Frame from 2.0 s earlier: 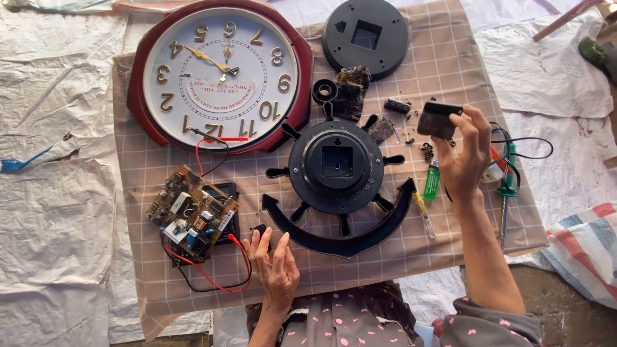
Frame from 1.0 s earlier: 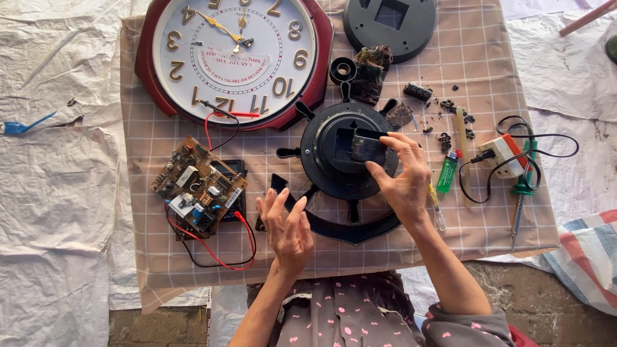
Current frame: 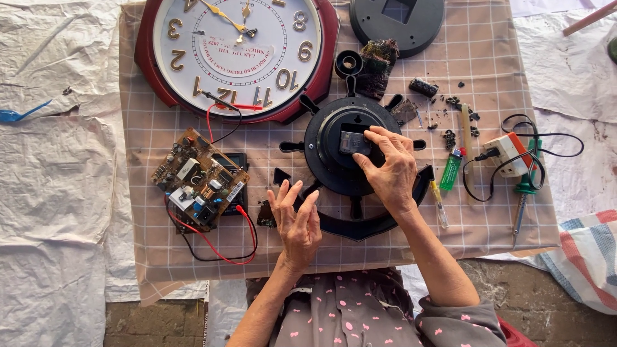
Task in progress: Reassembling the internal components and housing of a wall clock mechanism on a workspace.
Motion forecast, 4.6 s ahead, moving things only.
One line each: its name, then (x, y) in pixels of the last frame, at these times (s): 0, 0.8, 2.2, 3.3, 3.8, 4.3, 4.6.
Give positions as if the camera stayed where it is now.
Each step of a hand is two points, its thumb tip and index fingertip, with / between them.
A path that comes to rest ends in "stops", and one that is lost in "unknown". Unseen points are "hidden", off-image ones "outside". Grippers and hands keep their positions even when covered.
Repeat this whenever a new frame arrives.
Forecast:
left hand: (313, 204)/(318, 192) (310, 202)/(315, 191) (340, 149)/(333, 123) (335, 132)/(328, 109) (332, 129)/(324, 107) (329, 127)/(325, 108) (332, 132)/(329, 115)

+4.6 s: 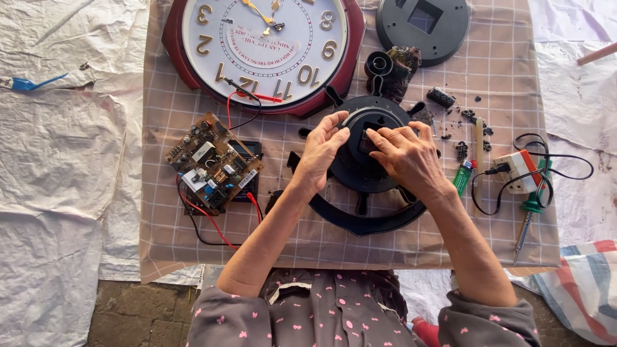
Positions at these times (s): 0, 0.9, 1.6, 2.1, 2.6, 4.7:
black square clock movement: (369, 141) (381, 132) (368, 137) (371, 136) (373, 140) (372, 148)
left hand: (350, 128)/(348, 111) (348, 138)/(347, 118) (351, 137)/(347, 116) (351, 153)/(363, 133) (352, 152)/(364, 135) (350, 234)/(347, 211)

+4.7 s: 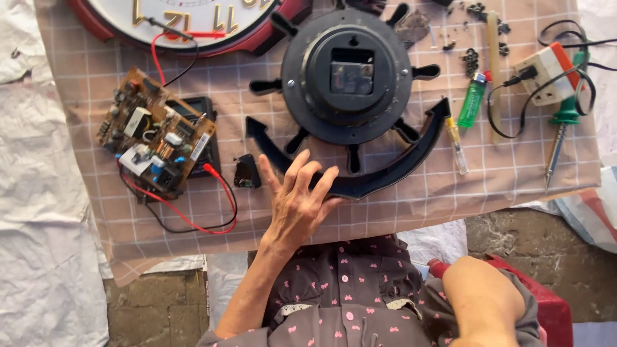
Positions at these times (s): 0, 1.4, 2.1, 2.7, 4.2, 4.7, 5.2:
left hand: (342, 196)/(334, 167) (327, 92)/(348, 70) (347, 97)/(371, 64) (344, 99)/(372, 66) (222, 187)/(219, 174) (314, 141)/(319, 119) (384, 117)/(375, 69)

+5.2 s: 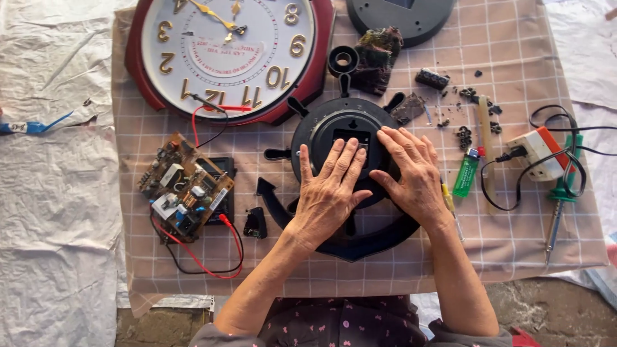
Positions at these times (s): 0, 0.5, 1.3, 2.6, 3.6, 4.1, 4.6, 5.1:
black square clock movement: (353, 152) (353, 152) (353, 152) (353, 152) (353, 152) (309, 150) (212, 94) (275, 79)
black anchor-shaped clock housing: (347, 157) (347, 157) (347, 157) (347, 157) (342, 165) (308, 154) (219, 102) (275, 90)
left hand: (374, 189)/(365, 150) (372, 191)/(364, 155) (288, 249)/(274, 221) (297, 243)/(292, 221) (303, 245)/(300, 230) (266, 255)/(257, 218) (213, 220)/(196, 183) (266, 179)/(260, 159)
right hand: (367, 174)/(379, 133) (386, 176)/(396, 141) (442, 213)/(448, 198) (442, 212)/(456, 192) (437, 209)/(445, 195) (437, 209)/(445, 194) (440, 209)/(447, 194) (448, 209)/(455, 200)

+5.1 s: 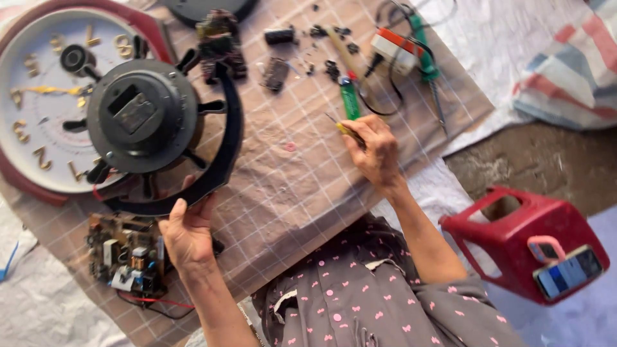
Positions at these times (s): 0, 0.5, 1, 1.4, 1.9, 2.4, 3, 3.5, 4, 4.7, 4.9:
black square clock movement: (136, 113) (148, 118) (151, 122) (151, 122) (151, 122) (151, 122) (151, 122) (151, 122) (151, 122) (134, 97) (161, 28)
black anchor-shaped clock housing: (147, 121) (157, 123) (156, 126) (156, 126) (156, 126) (156, 126) (156, 126) (156, 126) (155, 129) (147, 108) (169, 46)
small translucent brown plastic cover: (275, 74) (275, 74) (275, 74) (275, 74) (275, 74) (275, 74) (290, 148) (259, 206) (235, 227) (228, 227) (230, 226)
left hand: (186, 200)/(171, 187) (197, 202)/(195, 185) (210, 234)/(185, 229) (226, 238)/(219, 229) (225, 229)/(225, 217) (222, 232)/(223, 219) (227, 223)/(227, 208) (239, 206)/(243, 187) (213, 232)/(216, 218) (209, 238)/(207, 224) (210, 239)/(208, 225)
right hand: (343, 135)/(342, 124) (350, 131)/(352, 123) (351, 131)/(352, 123) (340, 136)/(341, 123) (336, 133)/(334, 121) (259, 93)/(266, 51) (272, 168)/(273, 131) (270, 168)/(264, 148) (235, 112)/(235, 101) (233, 107)/(226, 90) (280, 71)/(277, 49)

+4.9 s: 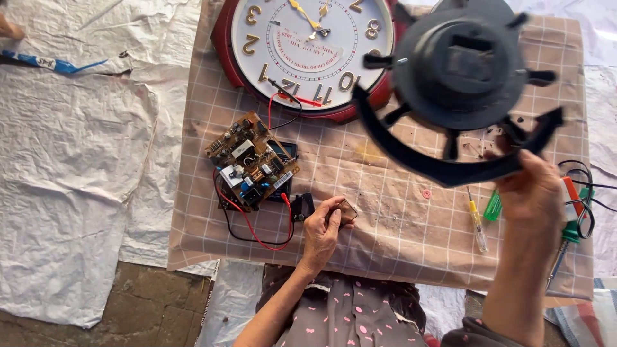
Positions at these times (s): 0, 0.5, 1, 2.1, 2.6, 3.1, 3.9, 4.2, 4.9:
black square clock movement: (469, 62) (420, 43) (333, 46) (340, 56) stops
black anchor-shaped clock housing: (460, 75) (413, 55) (331, 58) (340, 68) stops
small yellow screwdriver: (476, 220) (476, 220) (476, 220) (476, 220) (476, 220) (479, 224) (481, 209) (483, 206) (492, 209)
small translucent brown plastic cover: (347, 211) (348, 213) (348, 215) (376, 205) (393, 226) (389, 222) (394, 194) stops
narrow black plastic piece: (308, 205) (308, 205) (308, 205) (308, 205) (308, 205) (308, 205) (311, 215) (349, 207) (442, 229)
small black plastic part: (297, 208) (297, 208) (297, 208) (297, 208) (297, 208) (297, 208) (297, 208) (297, 208) (320, 211)
left hand: (340, 210)/(345, 199) (342, 211)/(348, 200) (345, 214)/(351, 202) (380, 210)/(376, 190) (398, 228)/(398, 211) (390, 217)/(391, 203) (321, 226)/(315, 190) (352, 224)/(356, 185) (332, 226)/(343, 193)
right hand: (517, 155)/(522, 138) (469, 128)/(462, 116) (386, 109)/(388, 92) (397, 189)/(389, 169) (406, 222)/(406, 217) (473, 236)/(487, 222) (487, 225)/(495, 219) (494, 229)/(504, 222) (439, 227)/(443, 218)

